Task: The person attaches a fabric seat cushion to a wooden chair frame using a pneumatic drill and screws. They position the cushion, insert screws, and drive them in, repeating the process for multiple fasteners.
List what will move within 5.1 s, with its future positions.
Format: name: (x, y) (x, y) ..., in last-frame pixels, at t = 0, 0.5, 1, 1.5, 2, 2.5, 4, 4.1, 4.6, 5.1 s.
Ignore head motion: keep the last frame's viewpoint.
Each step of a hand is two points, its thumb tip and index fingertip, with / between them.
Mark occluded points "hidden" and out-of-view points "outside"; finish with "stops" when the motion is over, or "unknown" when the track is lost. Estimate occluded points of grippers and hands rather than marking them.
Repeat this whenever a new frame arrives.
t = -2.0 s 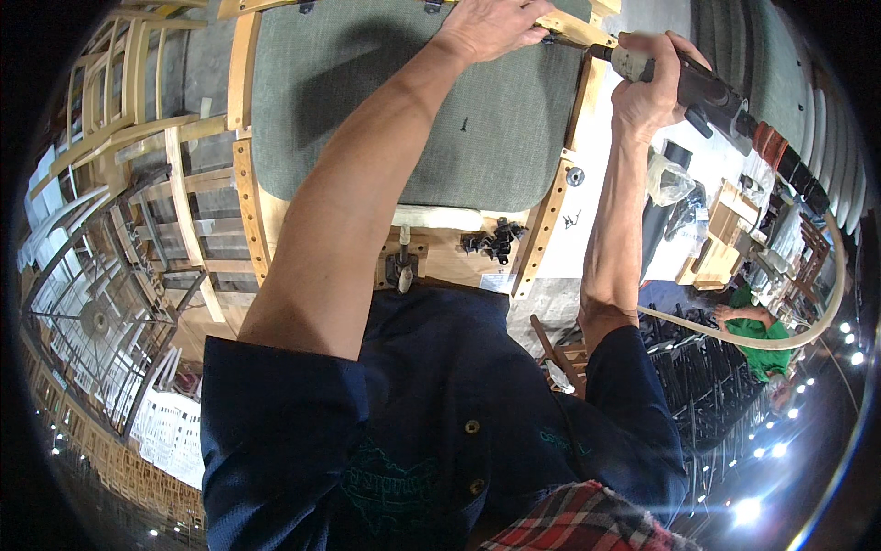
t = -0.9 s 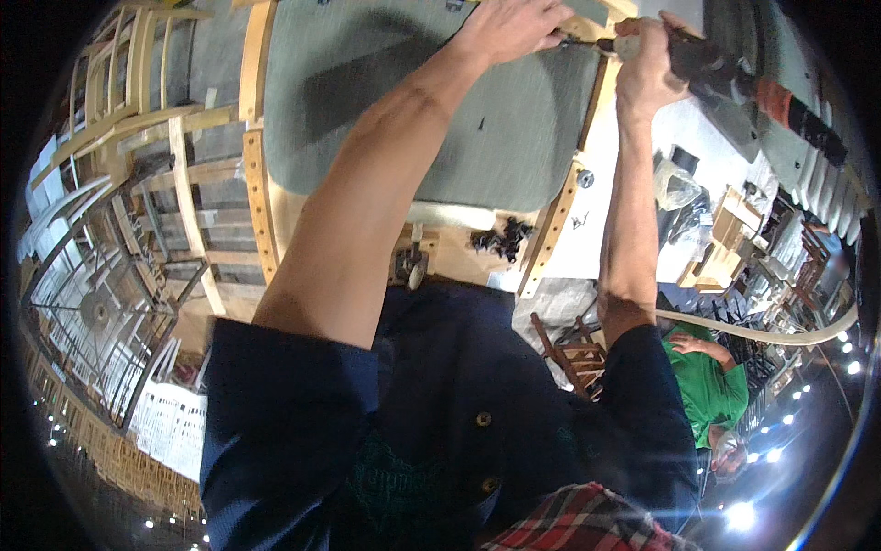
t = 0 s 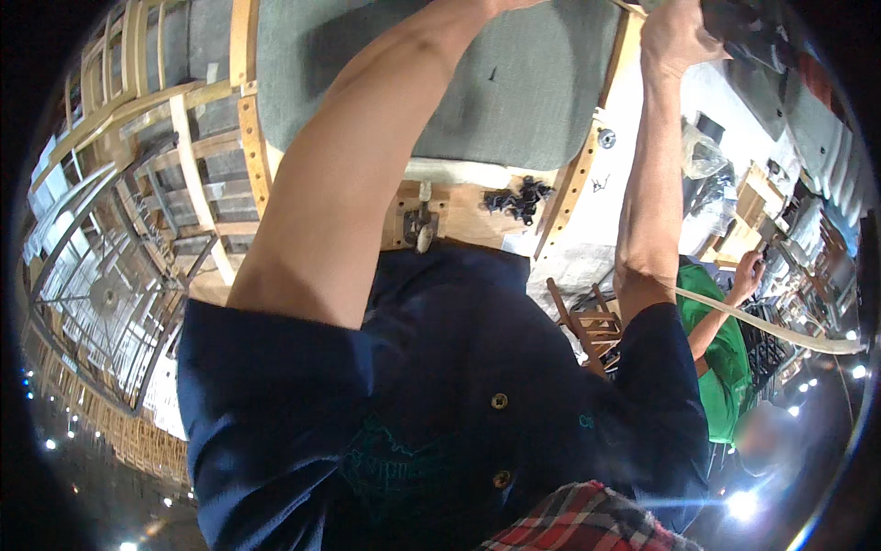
pneumatic drill with hose: (750, 33) (741, 30) (739, 27) (734, 26) (725, 24) (721, 26) (653, 309) (657, 310) (669, 302) (666, 287)
small black screw: hidden hidden hidden hidden hidden hidden (518, 136) (514, 137) (500, 139) (491, 118)
left hand: outside outside outside outside outside outside (516, 129)/(522, 130) (512, 129)/(520, 129) (489, 138)/(501, 138) (471, 105)/(486, 113)
right hand: outside outside outside outside outside outside (649, 271)/(666, 260) (650, 275)/(667, 260) (655, 266)/(672, 245) (649, 242)/(670, 218)

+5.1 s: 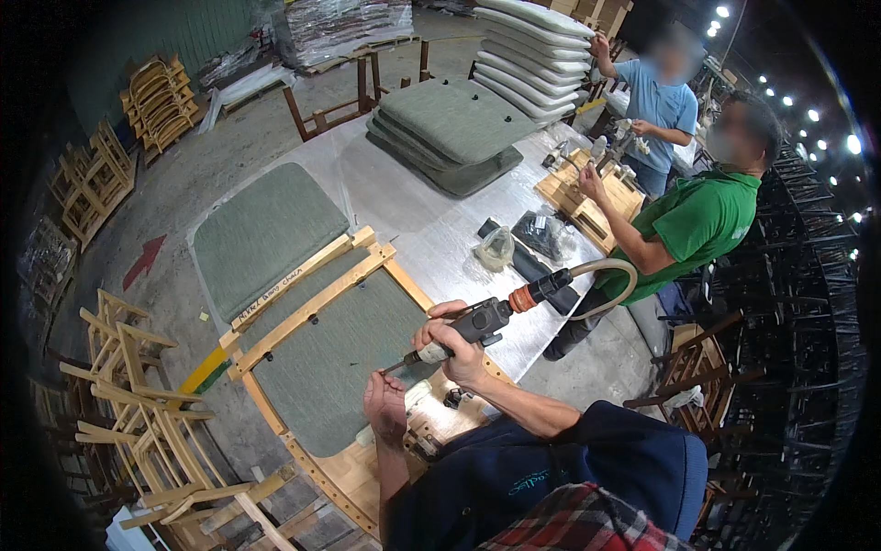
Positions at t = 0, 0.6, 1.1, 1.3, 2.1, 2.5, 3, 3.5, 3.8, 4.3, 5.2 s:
pneumatic drill with hose: (480, 321) (443, 286) (367, 263) (352, 264) (312, 259) (318, 261) (320, 260) (319, 263) (320, 263) (312, 267) (306, 273)
small black screw: (384, 371) (347, 341) (311, 323) (301, 323) (299, 325) hidden hidden hidden hidden hidden hidden
left hand: (371, 374)/(381, 371) (333, 353)/(315, 346) (320, 320)/(299, 310) (320, 320)/(301, 310) stops
right hand: (434, 328)/(433, 311) (397, 295)/(396, 277) (332, 277)/(333, 264) (320, 280)/(321, 265) (289, 282)/(288, 270) (291, 282)/(293, 268) (296, 285)/(297, 280) (295, 289)/(295, 276) (297, 287)/(297, 276) (291, 291)/(289, 278) (290, 295)/(287, 287)

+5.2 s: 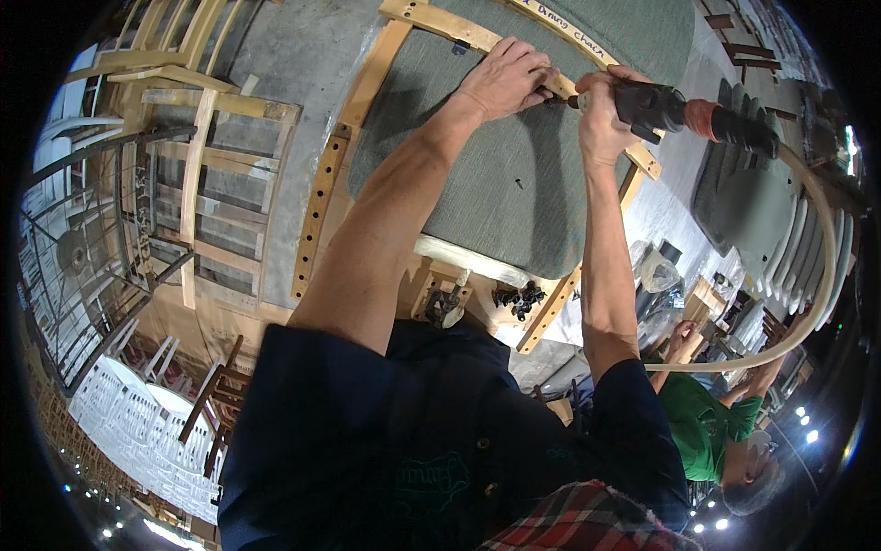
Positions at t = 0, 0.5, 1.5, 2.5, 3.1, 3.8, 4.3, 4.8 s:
pneumatic drill with hose: (650, 106) (647, 108) (581, 75) (576, 88) (587, 346) (601, 403) (592, 429) (614, 402)
left hand: (538, 95)/(547, 74) (543, 96)/(546, 74) (517, 82)/(524, 63) (515, 83)/(527, 66) (529, 86)/(530, 54) (484, 150)/(490, 128) (519, 175)/(524, 163) (499, 169)/(498, 160)
right hand: (599, 74)/(613, 69) (594, 76)/(612, 65) (558, 64)/(583, 59) (551, 75)/(585, 57) (584, 302)/(605, 305) (594, 360)/(608, 356) (582, 395)/(597, 390) (601, 368)/(617, 361)

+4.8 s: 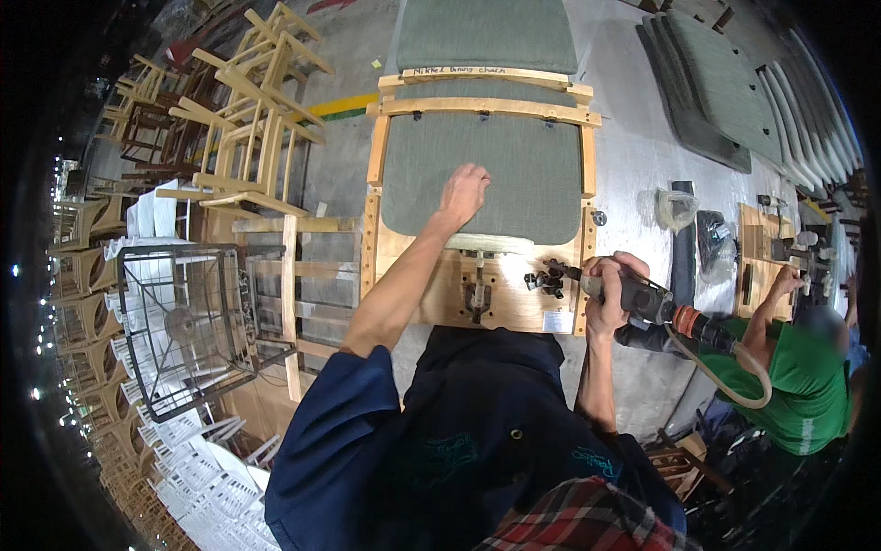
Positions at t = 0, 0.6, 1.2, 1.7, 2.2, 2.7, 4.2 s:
pneumatic drill with hose: (646, 300) (589, 284) (493, 230) (490, 109) (474, 88) (477, 87) (458, 82)
small black screw: (489, 179) (484, 209) (429, 185) (390, 120) (396, 107) (397, 109) hidden
left hand: (486, 181)/(484, 177) (477, 210)/(483, 209) (426, 180)/(436, 174) (428, 135)/(426, 133) (431, 123)/(424, 102) (433, 123)/(427, 102) (435, 124)/(431, 103)
right hand: (605, 266)/(619, 254) (542, 239)/(558, 214) (455, 192)/(468, 166) (450, 102)/(458, 90) (439, 82)/(453, 72) (443, 83)/(453, 74) (428, 84)/(433, 74)

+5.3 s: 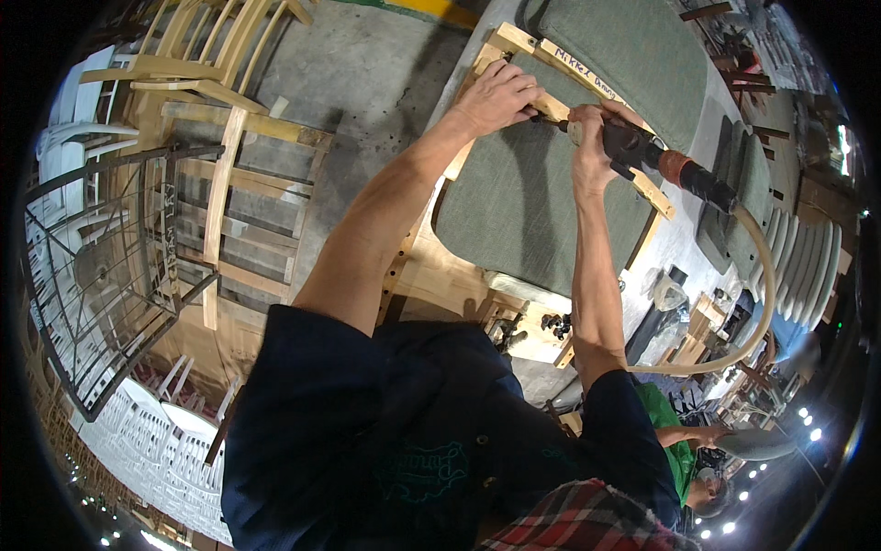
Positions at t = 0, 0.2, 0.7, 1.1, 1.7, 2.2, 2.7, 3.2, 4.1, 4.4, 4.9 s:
pneumatic drill with hose: (629, 145) (621, 133) (610, 115) (615, 113) (614, 109) (618, 115) (615, 113) (640, 135) (626, 415) (649, 394) (665, 339)
left hand: (526, 113)/(542, 91) (527, 115)/(540, 94) (531, 112)/(535, 90) (530, 113)/(535, 92) (530, 112)/(537, 90) (529, 111)/(536, 90) (529, 110)/(536, 89) (526, 110)/(537, 89) (452, 245)/(444, 213) (445, 239)/(416, 208) (441, 233)/(414, 208)
right hand: (589, 110)/(604, 103) (575, 101)/(592, 91) (570, 92)/(581, 87) (573, 91)/(584, 89) (573, 87)/(587, 82) (578, 90)/(590, 86) (575, 89)/(585, 86) (585, 96)/(595, 90) (614, 363)/(623, 359) (645, 337)/(650, 337) (648, 287)/(651, 285)

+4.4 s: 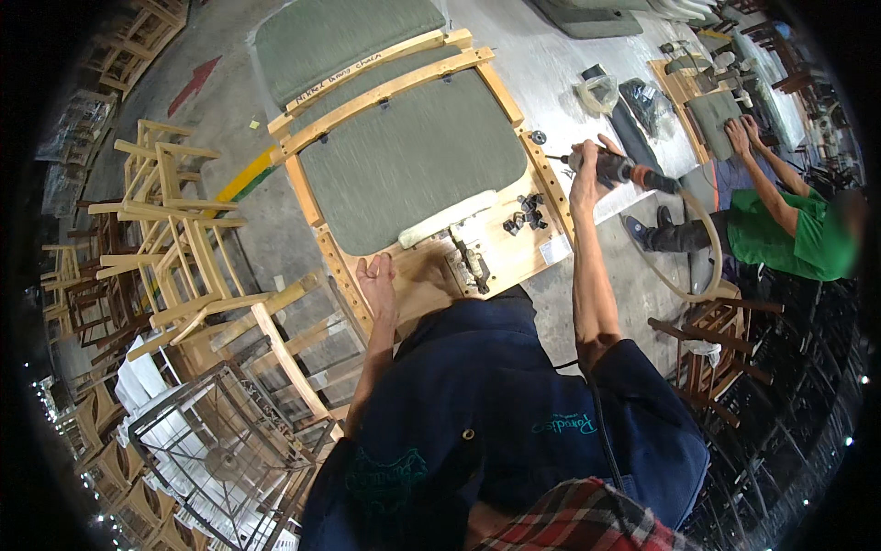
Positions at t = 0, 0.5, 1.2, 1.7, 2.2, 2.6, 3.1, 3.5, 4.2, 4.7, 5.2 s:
pneumatic drill with hose: (614, 168) (586, 118) (574, 122) (574, 122) (574, 122) (574, 122) (574, 122) (574, 122) (589, 116) (579, 83) (465, 170)
gray-green fabric seat cushion: (410, 156) (410, 156) (410, 156) (410, 156) (410, 156) (419, 159) (413, 161) (429, 190) (433, 210) (431, 212) (432, 221)
metal toggle clamp with padded bar: (472, 263) (472, 263) (472, 263) (460, 266) (454, 275) (454, 275) (454, 275) (454, 275) hidden hidden hidden
left hand: (384, 255)/(363, 258) (380, 255)/(363, 258) (369, 238)/(371, 247) (372, 239)/(369, 244) (367, 236)/(368, 243) (353, 221)/(348, 249) (350, 210)/(353, 232) (367, 255)/(368, 277) (374, 276)/(350, 284) (363, 260)/(372, 265) (390, 272)/(396, 269)
right hand: (587, 141)/(600, 136) (555, 111)/(564, 108) (427, 240)/(433, 239) (448, 238)/(453, 252) (484, 240)/(488, 241) (506, 143)/(530, 152) (497, 128)/(531, 140) (531, 162)/(567, 177) (583, 125)/(580, 114) (582, 99)/(589, 77) (457, 157)/(462, 141)

